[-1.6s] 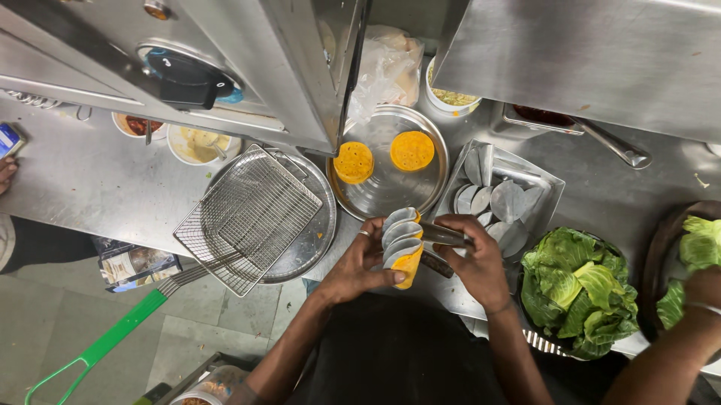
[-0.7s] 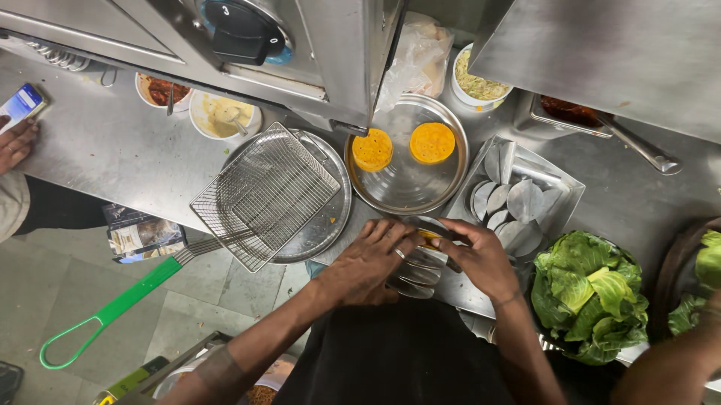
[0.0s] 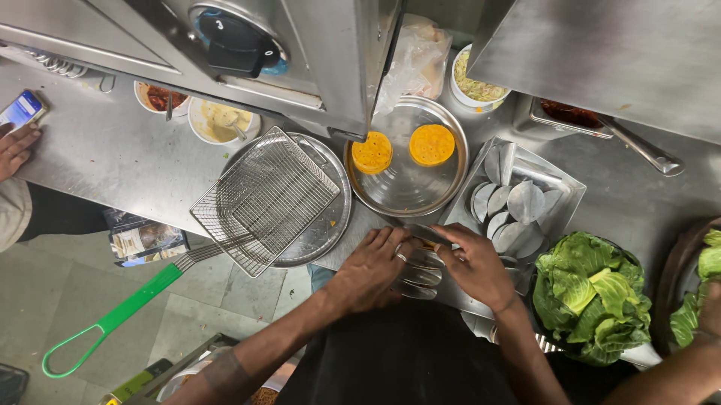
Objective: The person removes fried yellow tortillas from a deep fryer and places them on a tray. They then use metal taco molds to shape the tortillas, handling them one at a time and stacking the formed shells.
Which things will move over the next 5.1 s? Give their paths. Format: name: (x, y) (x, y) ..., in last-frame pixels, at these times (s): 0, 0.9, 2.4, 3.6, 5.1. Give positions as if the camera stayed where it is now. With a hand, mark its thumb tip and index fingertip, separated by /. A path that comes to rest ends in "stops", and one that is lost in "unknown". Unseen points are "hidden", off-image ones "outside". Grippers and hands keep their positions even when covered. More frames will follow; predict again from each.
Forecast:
stack of metal taco molds with tortillas: (419, 277) (420, 278) (390, 270) (392, 274) (384, 238)
round yellow tortilla: (431, 144) (431, 144) (428, 141) (430, 138) (418, 227)
left hand: (396, 296)/(414, 241) (405, 305)/(413, 224) (395, 302)/(371, 246) (399, 309)/(367, 254) (372, 260)/(388, 217)
right hand: (438, 250)/(431, 227) (426, 263)/(425, 235) (441, 148)/(421, 127) (441, 139)/(426, 125) (431, 230)/(423, 209)

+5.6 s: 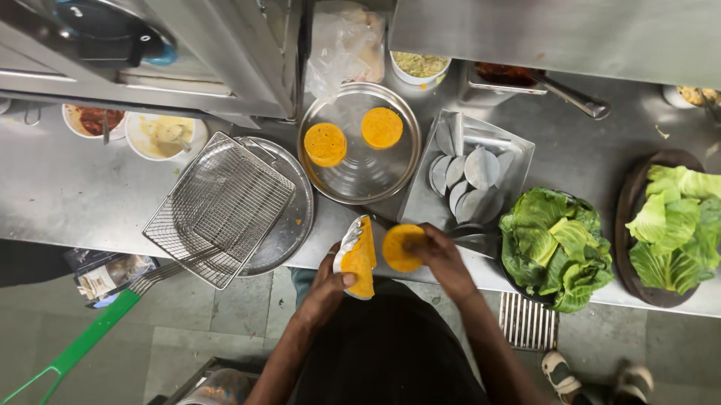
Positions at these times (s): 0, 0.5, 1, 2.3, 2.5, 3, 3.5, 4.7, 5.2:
stack of metal taco molds with tortillas: (357, 258) (372, 266) (394, 282) (401, 284) (397, 283) (395, 286) (388, 284) (383, 294) (381, 295)
round yellow tortilla: (403, 247) (472, 240) (468, 230) (439, 233) (435, 234) (422, 236) (422, 233) (410, 238) (405, 235)
folded metal taco mold: (469, 233) (456, 235) (452, 223) (427, 238) (426, 246) (403, 244) (405, 237) (399, 245) (396, 248)
left hand: (348, 280)/(345, 243) (368, 288)/(363, 240) (392, 312)/(370, 229) (395, 325)/(404, 242) (390, 326)/(406, 246) (388, 327)/(404, 248) (380, 329)/(379, 231) (376, 323)/(367, 232) (374, 334)/(378, 238)
right hand: (412, 247)/(410, 235) (481, 239)/(471, 230) (478, 230)/(471, 223) (459, 220)/(441, 215) (455, 225)/(436, 214) (431, 243)/(426, 220) (428, 235)/(423, 221) (424, 244)/(411, 221) (423, 240)/(411, 211)

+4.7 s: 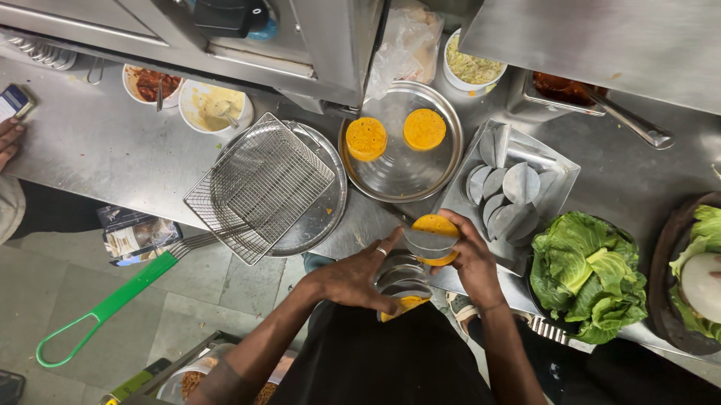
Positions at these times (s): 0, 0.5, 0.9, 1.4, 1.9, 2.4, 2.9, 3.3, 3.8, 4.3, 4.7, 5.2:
stack of metal taco molds with tortillas: (402, 289) (401, 290) (399, 288) (398, 288) (388, 284) (387, 282) (389, 283) (390, 282) (391, 285) (387, 274) stops
round yellow tortilla: (435, 239) (429, 235) (423, 240) (424, 234) (425, 240) (419, 238) (417, 239) (413, 234) (412, 236) (411, 234) (410, 234) (416, 222)
folded metal taco mold: (429, 242) (427, 244) (418, 249) (419, 241) (421, 243) (416, 235) (415, 232) (412, 236) (411, 238) (413, 232) (409, 227) (414, 213)
left hand: (393, 317)/(392, 226) (390, 327)/(404, 233) (388, 327)/(410, 238) (385, 326)/(401, 229) (378, 321)/(392, 226) (374, 320)/(394, 235) (380, 320)/(393, 227) (383, 318)/(393, 236) (383, 317)/(390, 238) (380, 302)/(386, 233) (380, 299)/(386, 233) (374, 308)/(378, 232)
right hand: (449, 246)/(438, 221) (448, 242)/(439, 212) (441, 245)/(430, 215) (438, 239)/(431, 214) (442, 234)/(429, 218) (433, 235)/(422, 218) (439, 227)/(423, 220) (433, 228)/(418, 213) (425, 231)/(415, 218) (425, 258)/(410, 218) (414, 243)/(409, 217) (421, 223)/(423, 205)

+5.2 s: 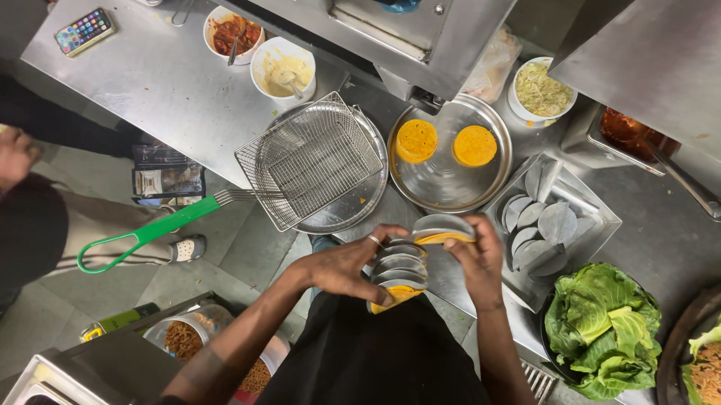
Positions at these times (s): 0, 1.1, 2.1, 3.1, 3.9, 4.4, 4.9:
stack of metal taco molds with tortillas: (399, 276) (427, 293) (433, 292) (426, 284) stops
round yellow tortilla: (443, 235) (439, 242) (435, 241) (421, 229) (432, 238) (424, 238) (431, 231)
folded metal taco mold: (443, 226) (445, 228) (440, 226) (427, 222) (434, 226) (433, 229) (437, 224)
left hand: (384, 304)/(403, 234) (419, 328)/(435, 248) (426, 325)/(439, 242) (418, 319)/(430, 243) (418, 323)/(432, 246) (420, 324)/(428, 244) (423, 321)/(436, 242)
right hand: (447, 238)/(454, 221) (452, 238)/(452, 215) (454, 239)/(452, 212) (433, 241)/(423, 219) (451, 228)/(445, 226) (438, 246)/(429, 215) (439, 240)/(434, 213)

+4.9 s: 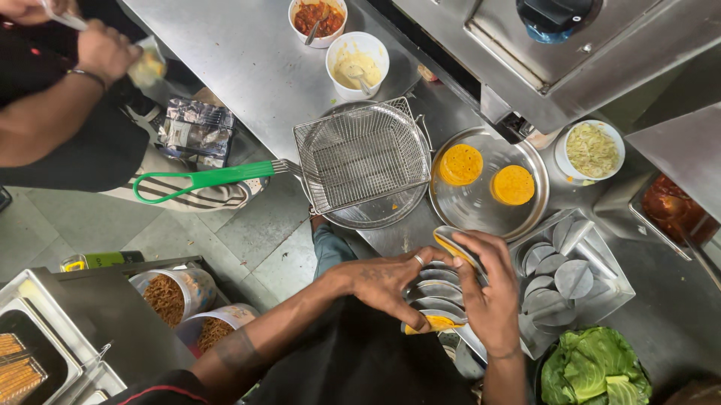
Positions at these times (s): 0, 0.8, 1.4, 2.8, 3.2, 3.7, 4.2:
stack of metal taco molds with tortillas: (435, 299) (438, 280) (394, 248) (360, 235) stops
round yellow tortilla: (453, 249) (465, 235) (446, 199) (383, 181) (391, 186) (394, 188) (397, 191)
folded metal taco mold: (461, 244) (467, 227) (454, 191) (391, 181) (400, 185) (404, 187) (407, 185)
left hand: (421, 332)/(448, 262) (428, 318)/(440, 237) (378, 284)/(407, 203) (336, 270)/(378, 190) (337, 272)/(377, 188) (337, 273)/(379, 189) (338, 269)/(384, 188)
right hand: (458, 260)/(461, 233) (475, 235)/(466, 209) (453, 211)/(461, 184) (378, 204)/(402, 184) (385, 208)/(406, 189) (389, 206)/(409, 189) (398, 206)/(410, 181)

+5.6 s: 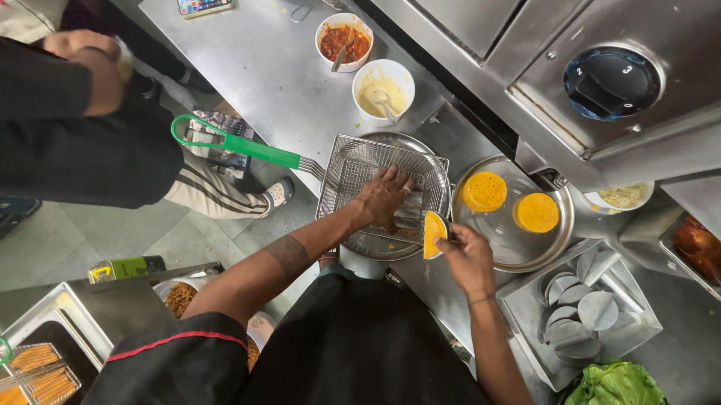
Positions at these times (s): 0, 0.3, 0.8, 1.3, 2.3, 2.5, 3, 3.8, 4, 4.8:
round yellow tortilla: (434, 234) (433, 235) (430, 238) (430, 240) (430, 242) (430, 243) (433, 238) (405, 184) (405, 185) hidden
folded metal taco mold: (442, 230) (441, 230) (438, 234) (438, 235) (438, 237) (438, 238) (439, 231) (406, 180) (405, 180) (404, 188)
left hand: (394, 235)/(412, 177) (398, 236)/(413, 184) (392, 233)/(412, 184) (385, 232)/(411, 183) (387, 226)/(410, 184) (389, 227)/(409, 182) (387, 232)/(404, 193) stops
right hand: (438, 240)/(442, 226) (437, 241)/(444, 227) (433, 244)/(444, 229) (432, 245)/(444, 231) (433, 246)/(447, 232) (434, 248)/(446, 234) (438, 247)/(450, 226) (417, 191)/(413, 175) (419, 192)/(412, 174) (422, 196)/(412, 182)

